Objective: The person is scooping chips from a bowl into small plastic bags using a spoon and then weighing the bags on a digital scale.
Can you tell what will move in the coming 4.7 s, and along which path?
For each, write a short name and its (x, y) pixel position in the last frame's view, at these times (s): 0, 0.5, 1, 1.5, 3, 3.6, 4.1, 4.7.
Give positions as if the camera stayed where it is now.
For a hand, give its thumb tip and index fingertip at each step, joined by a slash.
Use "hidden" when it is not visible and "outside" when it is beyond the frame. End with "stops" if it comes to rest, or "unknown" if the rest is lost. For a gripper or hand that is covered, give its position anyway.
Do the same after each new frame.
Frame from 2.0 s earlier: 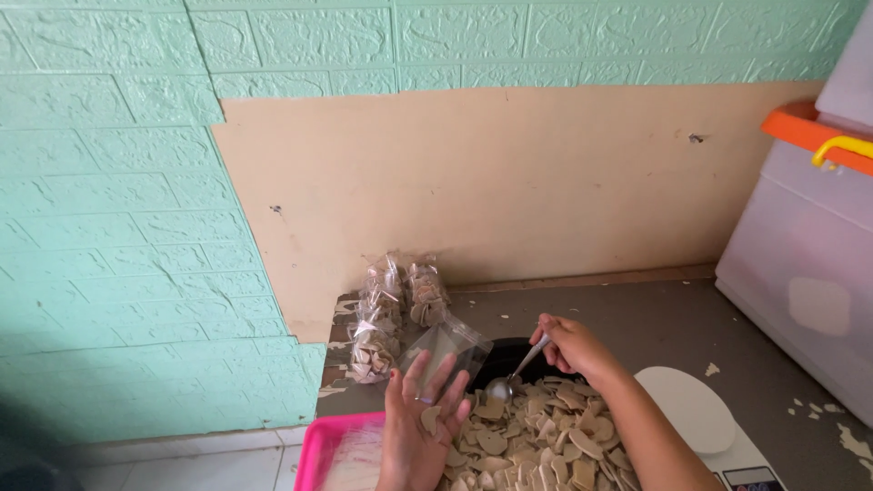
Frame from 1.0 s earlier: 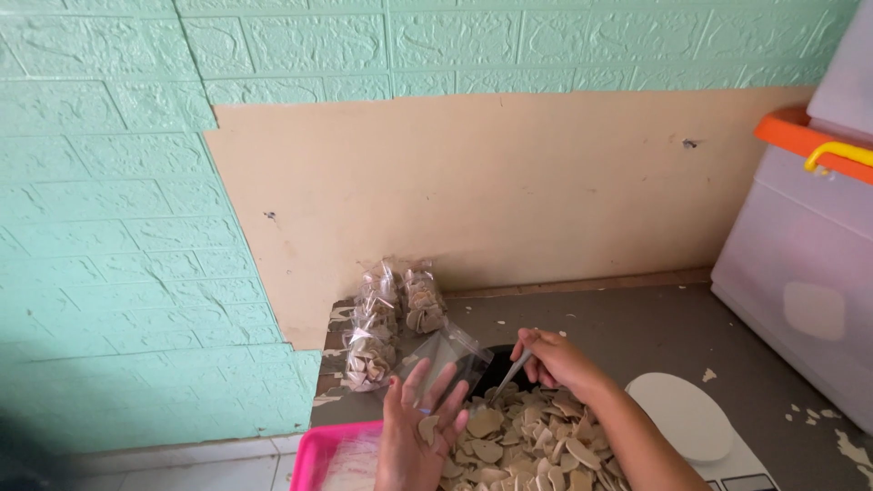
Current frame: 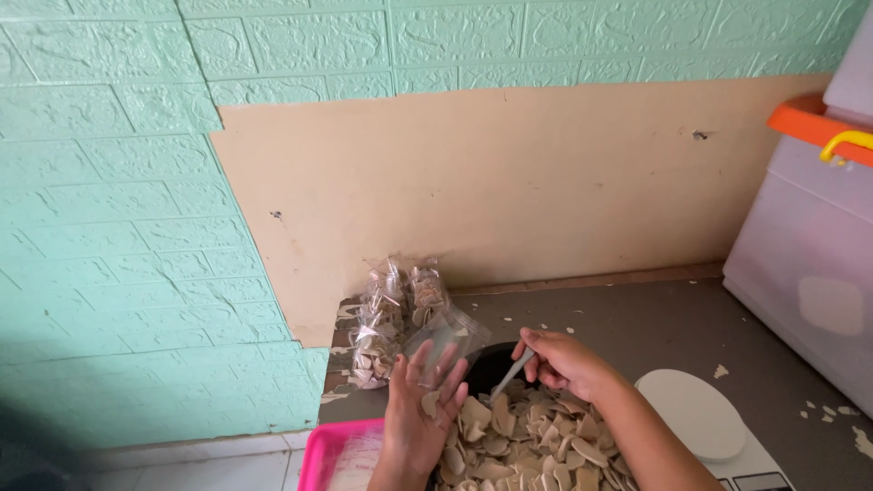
metal spoon: (505, 381) (537, 356) (549, 323) (543, 306) (520, 372) (522, 374) (545, 354) (500, 317)
left hand: (398, 357)/(429, 342) (401, 358)/(433, 341) (415, 356)/(448, 345) (407, 360)/(442, 344) (399, 359)/(436, 344) (397, 363)/(428, 345) (397, 365)/(428, 345) (404, 363)/(443, 345)
right hand: (523, 328)/(516, 358) (574, 297)/(561, 326) (613, 276)/(590, 303) (626, 276)/(592, 295) (537, 330)/(529, 357) (548, 328)/(536, 354) (581, 298)/(566, 325) (536, 257)/(523, 289)

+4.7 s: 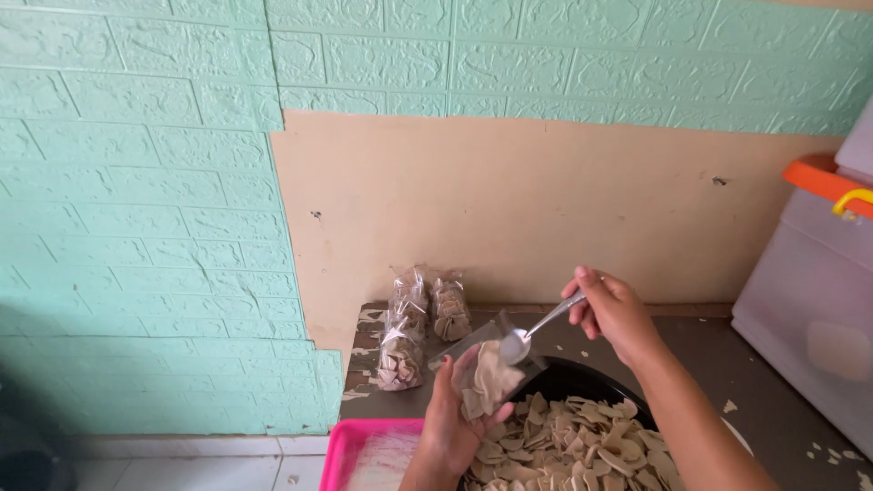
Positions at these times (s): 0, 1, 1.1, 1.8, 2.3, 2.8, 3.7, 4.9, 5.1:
metal spoon: (540, 325) (538, 382) (540, 382) (542, 383) (535, 390) (536, 390) (585, 354) (540, 374) (542, 376)
left hand: (447, 360)/(481, 348) (443, 357)/(472, 344) (442, 358)/(471, 344) (444, 358)/(473, 347) (443, 359)/(470, 347) (441, 359)/(469, 347) (457, 355)/(489, 347) (444, 360)/(463, 344) (444, 360)/(463, 345)
right hand: (579, 272)/(564, 300) (554, 354)/(539, 377) (556, 347)/(543, 372) (557, 351)/(548, 369) (541, 359)/(534, 380) (549, 352)/(544, 371) (619, 308)/(601, 313) (550, 355)/(535, 361) (561, 340)/(547, 354)

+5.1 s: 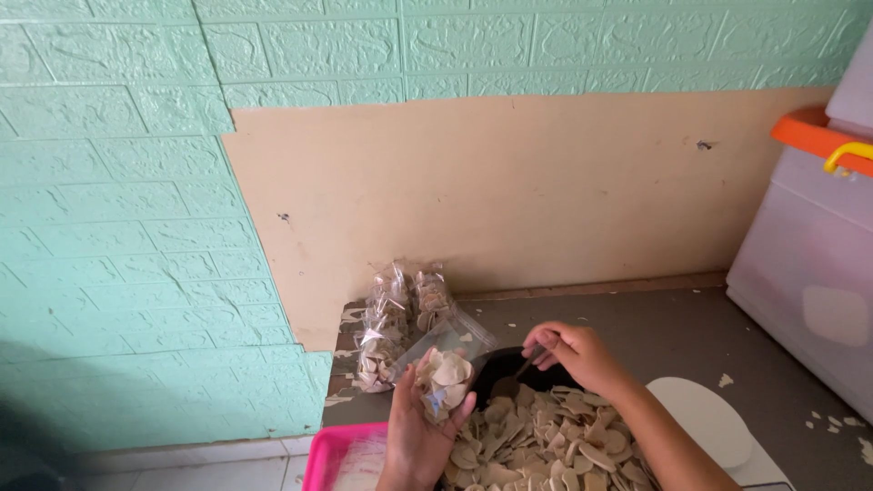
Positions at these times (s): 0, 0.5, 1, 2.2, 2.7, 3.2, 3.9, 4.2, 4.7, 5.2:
metal spoon: (520, 372) (518, 375) (522, 378) (515, 391) (511, 393) (513, 392) (540, 369) (563, 327) (494, 313) (505, 271)
small clear plastic bag of chips: (446, 367) (445, 367) (446, 368) (447, 371) (448, 371) (448, 369) (438, 370) (445, 370) (453, 371) (415, 372)
left hand: (411, 366)/(434, 347) (412, 366)/(439, 350) (413, 368)/(437, 351) (414, 369)/(439, 352) (414, 369)/(439, 351) (414, 368)/(439, 350) (404, 372)/(431, 350) (408, 370)/(435, 350) (413, 372)/(443, 347) (377, 379)/(414, 342)
right hand: (537, 334)/(525, 348) (532, 333)/(525, 358) (537, 334)/(531, 360) (523, 350)/(520, 371) (518, 351)/(515, 371) (525, 347)/(519, 368) (559, 320)/(551, 335) (589, 280)/(576, 295) (520, 260)/(512, 280) (570, 243)/(549, 246)

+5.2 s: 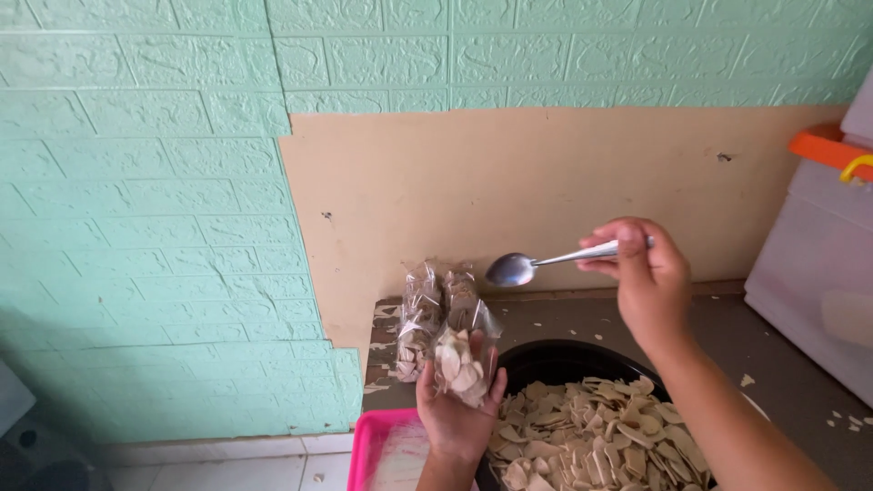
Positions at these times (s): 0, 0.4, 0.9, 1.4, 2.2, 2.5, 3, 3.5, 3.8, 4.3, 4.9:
metal spoon: (559, 259) (567, 315) (560, 363) (557, 361) (551, 367) (551, 367) (547, 371) (566, 367) (588, 309) (550, 304) (566, 333)
small clear plastic bag of chips: (464, 357) (469, 357) (475, 352) (474, 351) (479, 352) (479, 352) (484, 352) (483, 350) (487, 350) (504, 356) (480, 357)
left hand: (431, 362)/(461, 331) (446, 357)/(464, 339) (461, 358)/(470, 334) (469, 362)/(473, 344) (459, 353)/(471, 339) (458, 354)/(471, 337) (461, 352)/(472, 336) (466, 350)/(477, 335) (469, 350)/(481, 334) (483, 348)/(501, 338) (472, 355)/(488, 342)
right hand: (622, 233)/(600, 238) (605, 275)/(589, 284) (559, 353)/(548, 352) (563, 333)/(554, 352) (565, 327)/(555, 349) (565, 329)/(555, 350) (564, 331)/(553, 350) (581, 319)/(571, 339) (618, 261)/(605, 281) (559, 253)/(551, 276) (572, 286)/(561, 296)

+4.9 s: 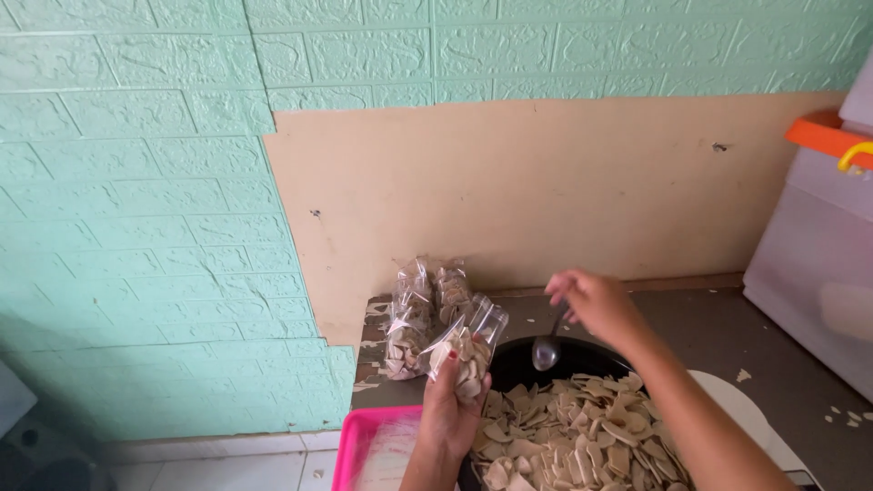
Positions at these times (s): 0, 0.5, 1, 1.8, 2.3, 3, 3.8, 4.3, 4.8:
metal spoon: (554, 330) (551, 334) (546, 355) (528, 362) (530, 376) (545, 361) (567, 252) hidden hidden
small clear plastic bag of chips: (465, 355) (462, 350) (460, 354) (459, 356) (460, 355) (459, 355) (464, 354) (479, 368) (691, 373)
left hand: (457, 353)/(474, 340) (418, 348)/(460, 333) (421, 349)/(459, 334) (418, 351)/(460, 334) (418, 351)/(460, 333) (420, 351)/(460, 334) (425, 351)/(456, 334) (446, 348)/(477, 343) (504, 336)/(504, 328)
right hand: (559, 281)/(549, 291) (566, 297)/(549, 309) (546, 330)/(535, 329) (536, 326)/(528, 346) (544, 325)/(538, 348) (574, 310)/(562, 327) (623, 185)/(598, 212) (504, 379)/(500, 365) (712, 356)/(702, 359)

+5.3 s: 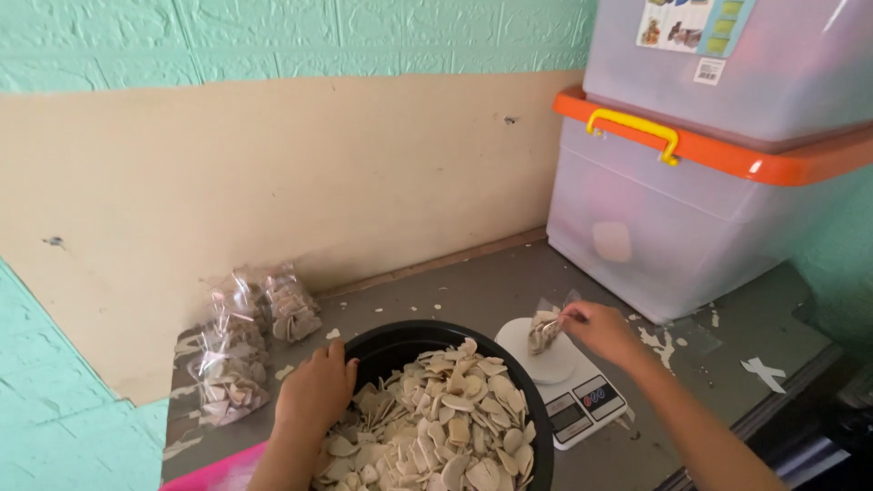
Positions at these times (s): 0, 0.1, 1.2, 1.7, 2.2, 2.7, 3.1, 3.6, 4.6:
small clear plastic bag of chips: (547, 327) (542, 336) (553, 348) (550, 348) (552, 328) (319, 337) (224, 409) stops
left hand: (355, 363)/(339, 352) (356, 366)/(339, 352) (359, 371)/(339, 350) (360, 373)/(340, 363) (365, 369)/(344, 355) (315, 402)/(296, 320) (244, 439)/(231, 400) (235, 437)/(202, 400) (234, 431)/(193, 390)
right hand: (560, 318)/(560, 326) (560, 334)/(562, 342) (617, 323)/(615, 326) (573, 356)/(577, 357) (569, 312)/(572, 322) (371, 314)/(362, 306) (280, 382)/(263, 356) (302, 366)/(282, 351) (304, 377)/(285, 366)

